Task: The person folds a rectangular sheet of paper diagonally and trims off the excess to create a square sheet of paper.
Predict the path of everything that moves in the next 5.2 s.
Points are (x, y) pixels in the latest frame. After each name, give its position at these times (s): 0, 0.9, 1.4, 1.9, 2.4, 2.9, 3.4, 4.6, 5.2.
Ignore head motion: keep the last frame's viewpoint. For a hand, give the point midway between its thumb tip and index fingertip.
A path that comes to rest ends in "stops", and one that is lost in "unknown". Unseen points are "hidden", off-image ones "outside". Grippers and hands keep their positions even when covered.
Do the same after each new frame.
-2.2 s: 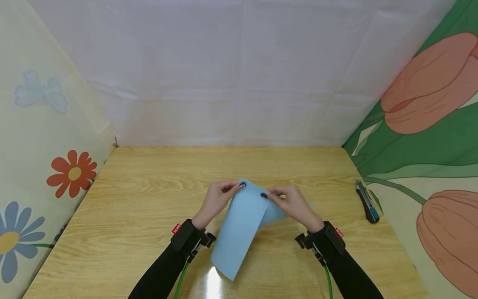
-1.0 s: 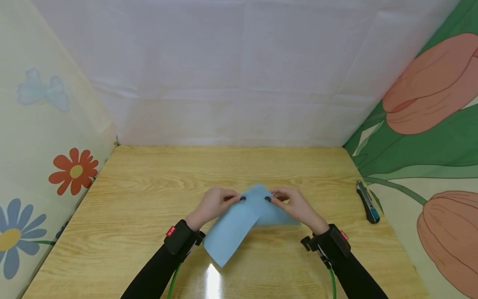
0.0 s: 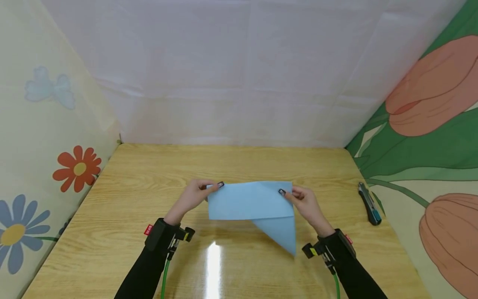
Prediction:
left hand: (212, 188) (208, 188) (207, 191) (215, 192) (221, 195) (225, 194) (227, 192) (234, 192) (237, 191)
right hand: (277, 193) (278, 195) (278, 194) (276, 196) (275, 198) (274, 198) (273, 196) (253, 194) (252, 194)

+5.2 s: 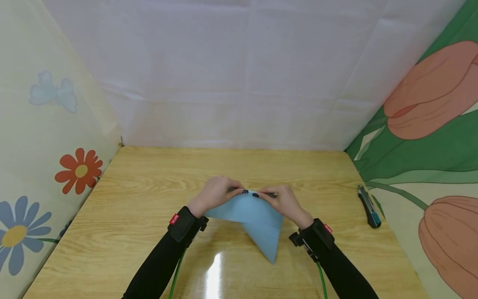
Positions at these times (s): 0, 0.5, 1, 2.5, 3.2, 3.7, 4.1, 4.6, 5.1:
light blue sheet of paper: (255, 218) (255, 219) (255, 219) (252, 221) (243, 220) (249, 214) stops
left hand: (237, 193) (240, 194) (243, 194) (209, 195) (206, 186) (227, 212) (245, 236) (243, 240) (244, 241)
right hand: (251, 196) (250, 196) (250, 196) (267, 203) (264, 211) (263, 213) (261, 218) (271, 220) (357, 195)

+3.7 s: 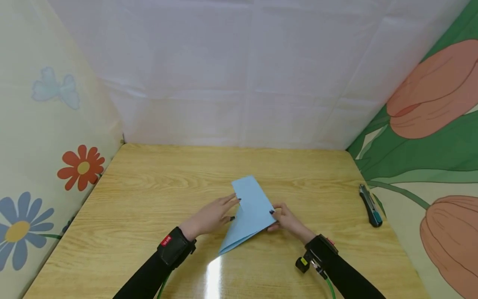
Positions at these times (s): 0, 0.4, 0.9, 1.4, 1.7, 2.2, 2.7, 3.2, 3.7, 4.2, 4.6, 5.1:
black and teal utility knife: (370, 206) (370, 206) (370, 206) (370, 206) (371, 202) (369, 201) (363, 201) (340, 191) (298, 207) (293, 214) (291, 217) (287, 221)
left hand: (228, 210) (246, 234) (244, 237) (245, 238) unknown
right hand: (264, 211) (262, 217) (272, 218) (358, 194) (371, 207) (369, 210) (364, 206) (329, 190) (289, 205) (282, 209) (279, 214) (276, 219)

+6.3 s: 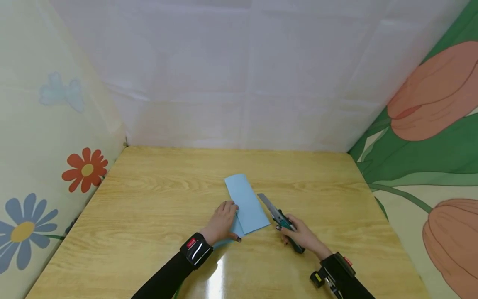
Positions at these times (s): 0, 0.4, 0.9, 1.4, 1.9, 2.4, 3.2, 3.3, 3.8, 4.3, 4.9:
light blue sheet of paper: (245, 209) (243, 209) (242, 209) (242, 208) (243, 208) (243, 208) (240, 207) (242, 207) (240, 208) (235, 210) (236, 210)
black and teal utility knife: (284, 224) (284, 225) (283, 225) (277, 230) (276, 242) stops
left hand: (232, 226) (236, 223) (238, 224) (237, 221) (237, 221) (236, 221) (242, 216) (242, 216) (244, 219) (239, 221) (240, 222)
right hand: (273, 227) (274, 228) (273, 229) (267, 234) (270, 248) (271, 250) (272, 251) (272, 250) (272, 246) (273, 254) (273, 252)

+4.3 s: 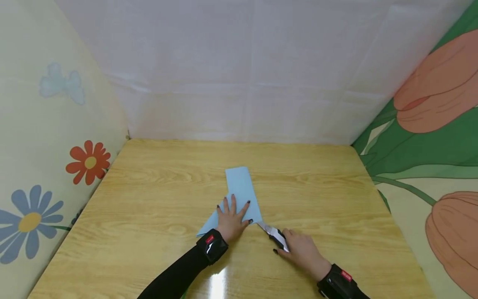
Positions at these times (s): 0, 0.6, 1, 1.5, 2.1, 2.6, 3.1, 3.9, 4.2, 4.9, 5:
black and teal utility knife: (277, 238) (279, 237) (280, 236) (282, 234) (281, 232) (281, 230) (277, 235) (278, 233) (275, 229) (274, 222) (273, 221)
right hand: (275, 246) (275, 245) (276, 245) (277, 240) (276, 236) (275, 236) (273, 241) (272, 238) (271, 235) (270, 229) (270, 227)

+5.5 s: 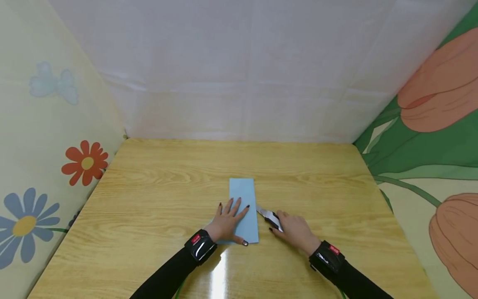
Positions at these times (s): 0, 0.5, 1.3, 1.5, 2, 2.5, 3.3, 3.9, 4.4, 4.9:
black and teal utility knife: (273, 220) (273, 217) (272, 216) (273, 217) (272, 216) (271, 216) (273, 215) (274, 213) (273, 208) (270, 205)
right hand: (269, 226) (269, 224) (268, 221) (268, 221) (266, 222) (266, 221) (268, 221) (269, 219) (268, 214) (265, 210)

